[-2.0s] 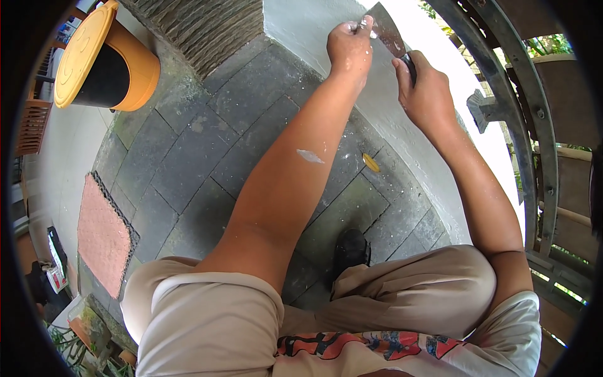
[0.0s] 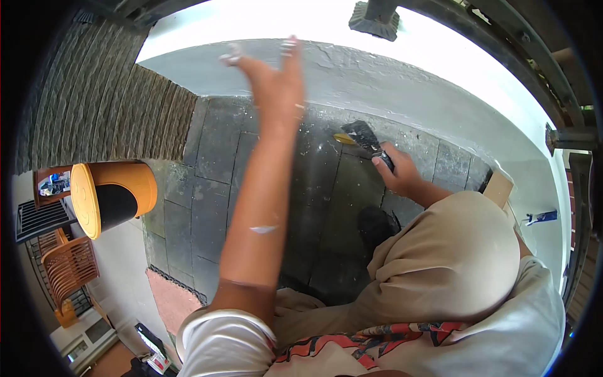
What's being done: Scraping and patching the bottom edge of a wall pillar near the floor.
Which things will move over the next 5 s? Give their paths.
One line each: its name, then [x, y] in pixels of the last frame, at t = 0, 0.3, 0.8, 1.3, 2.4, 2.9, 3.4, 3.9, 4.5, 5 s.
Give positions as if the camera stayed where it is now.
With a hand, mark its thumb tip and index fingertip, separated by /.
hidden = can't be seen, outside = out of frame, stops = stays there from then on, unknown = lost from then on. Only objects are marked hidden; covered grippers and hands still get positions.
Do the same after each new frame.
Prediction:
metal putty knife with black handle: [371, 146] [372, 131] [348, 94] [357, 73] [356, 60] [352, 59] [345, 58] [342, 57] [397, 153] [379, 100]
left hand: [266, 43]/[237, 42] [308, 55]/[269, 32] [278, 56]/[267, 48] [315, 48]/[312, 55] [309, 44]/[313, 50] [306, 44]/[310, 49] [297, 43]/[305, 48] [296, 43]/[304, 49] [340, 55]/[296, 44] [359, 66]/[347, 68]
right hand: [369, 163]/[371, 155] [372, 147]/[374, 143] [356, 118]/[356, 111] [366, 89]/[371, 77] [364, 77]/[369, 63] [361, 75]/[367, 62] [354, 74]/[359, 61] [352, 72]/[359, 58] [395, 164]/[398, 160] [376, 111]/[376, 118]

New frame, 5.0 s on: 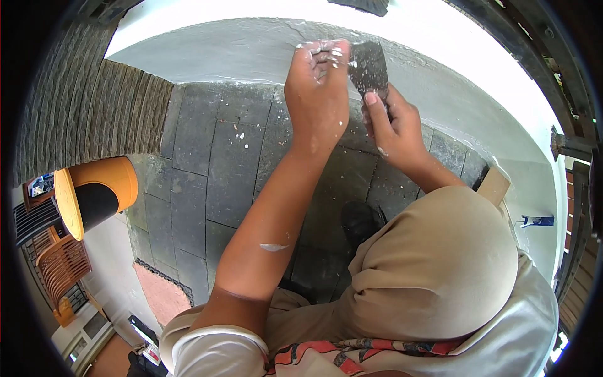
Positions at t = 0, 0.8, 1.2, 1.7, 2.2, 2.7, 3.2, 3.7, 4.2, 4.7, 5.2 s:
metal putty knife with black handle: [371, 85] [374, 87] [380, 92] [380, 127] [390, 86] [392, 83] [400, 87] [397, 81] [393, 81] [392, 86] [416, 95]
left hand: [345, 46]/[332, 48] [352, 56]/[344, 59] [346, 48]/[317, 32] [367, 70]/[363, 53] [378, 71]/[371, 73] [380, 68]/[372, 70] [384, 73]/[381, 73] [384, 69]/[380, 69] [379, 68]/[374, 65] [379, 74]/[374, 73] [405, 87]/[399, 83]
right hand: [366, 98]/[367, 106] [368, 95]/[364, 99] [372, 101]/[369, 106] [374, 134]/[371, 140] [381, 94]/[375, 95] [383, 89]/[378, 90] [392, 90]/[389, 90] [389, 87]/[385, 86] [383, 84]/[379, 83] [384, 87]/[381, 88] [411, 98]/[405, 98]

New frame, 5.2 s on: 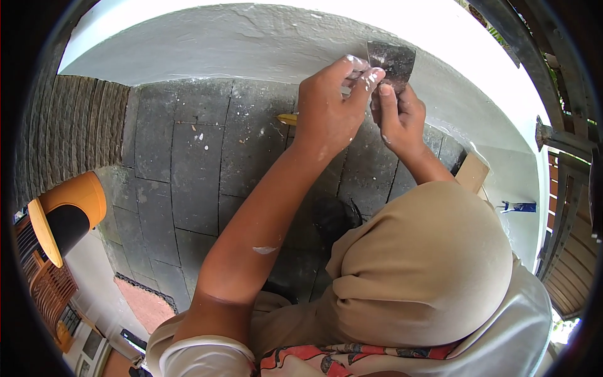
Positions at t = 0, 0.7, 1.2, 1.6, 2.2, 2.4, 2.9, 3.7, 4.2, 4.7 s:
metal putty knife with black handle: [388, 83] [402, 79] [405, 74] [406, 73] [404, 72] [405, 74] [406, 74] [411, 73] [405, 65] [405, 65]
left hand: [376, 75]/[368, 70] [381, 70]/[376, 69] [385, 66]/[379, 66] [388, 64]/[381, 67] [381, 68]/[379, 68] [383, 68]/[382, 69] [385, 69]/[380, 70] [390, 67]/[388, 71] [386, 61]/[386, 66] [382, 59]/[380, 63]
right hand: [382, 86]/[375, 86] [391, 82]/[389, 81] [397, 79]/[394, 77] [397, 78]/[396, 77] [394, 79]/[390, 84] [395, 80]/[392, 81] [397, 80]/[394, 80] [403, 80]/[401, 78] [398, 73]/[396, 71] [396, 74]/[396, 74]

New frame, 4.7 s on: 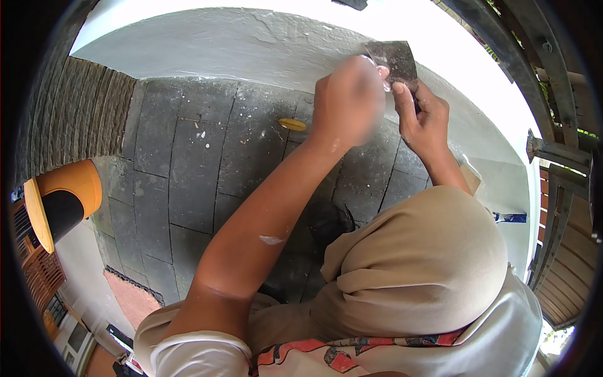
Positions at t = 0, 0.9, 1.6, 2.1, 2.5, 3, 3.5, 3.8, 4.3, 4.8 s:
metal putty knife with black handle: [404, 78] [403, 75] [398, 72] [386, 162] [367, 157] [384, 116] [357, 90] [357, 76] [346, 67] [351, 63]
left hand: [383, 71]/[381, 75] [383, 69]/[382, 75] [380, 70]/[380, 76] [370, 76]/[359, 37] [372, 90]/[374, 51] [322, 119]/[318, 96] [352, 108]/[338, 84] [372, 70]/[349, 71] [353, 64]/[328, 71] [362, 61]/[338, 62]
right hand: [395, 86]/[395, 86] [393, 83]/[393, 82] [390, 82]/[388, 81] [383, 165]/[381, 171] [362, 162]/[357, 171] [359, 132]/[369, 114] [339, 98]/[350, 96] [330, 91]/[343, 68] [316, 81]/[316, 64] [313, 83]/[319, 65]

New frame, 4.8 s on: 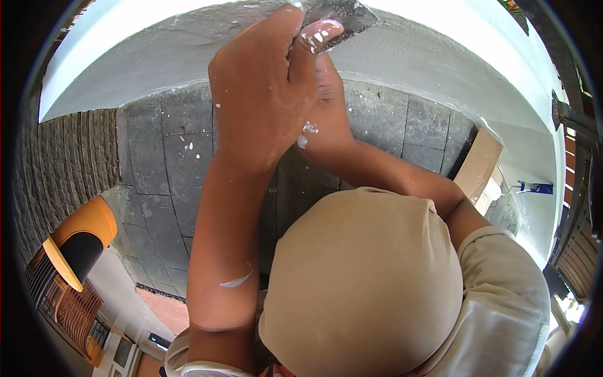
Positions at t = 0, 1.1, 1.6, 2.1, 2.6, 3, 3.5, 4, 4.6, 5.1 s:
metal putty knife with black handle: [316, 36] [317, 39] [319, 37] [325, 32] [321, 49] [429, 84] [437, 46] [439, 44] [450, 62] [524, 50]
left hand: [324, 31]/[294, 41] [329, 29]/[307, 31] [313, 25]/[278, 54] [325, 25]/[289, 52] [319, 55]/[297, 60] [357, 75]/[336, 39] [366, 22]/[358, 27] [373, 23]/[358, 29] [352, 43]/[318, 19] [340, 66]/[364, 25]
right hand: [271, 74]/[278, 48] [273, 73]/[276, 51] [263, 86]/[273, 48] [264, 94]/[276, 46] [279, 88]/[287, 65] [428, 91]/[433, 98] [443, 64]/[460, 63] [446, 60]/[463, 57] [452, 78]/[467, 77] [523, 51]/[503, 61]

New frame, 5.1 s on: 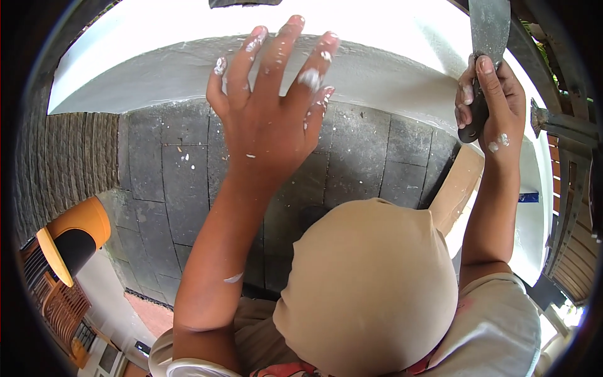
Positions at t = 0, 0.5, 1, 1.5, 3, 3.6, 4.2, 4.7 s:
metal putty knife with black handle: [486, 58] [449, 113] [417, 94] [423, 91] [428, 94] [417, 97] [403, 92] [458, 111]
left hand: [316, 89]/[334, 53] [318, 107]/[329, 59] [224, 155]/[207, 129] [240, 164]/[224, 140] [249, 168]/[241, 150] [256, 169]/[249, 150] stops
right hand: [484, 59]/[467, 73] [443, 111]/[429, 122] [410, 93]/[396, 94] [419, 88]/[406, 88] [425, 91]/[411, 94] [412, 92]/[399, 99] [394, 91]/[383, 97] [463, 108]/[443, 107]

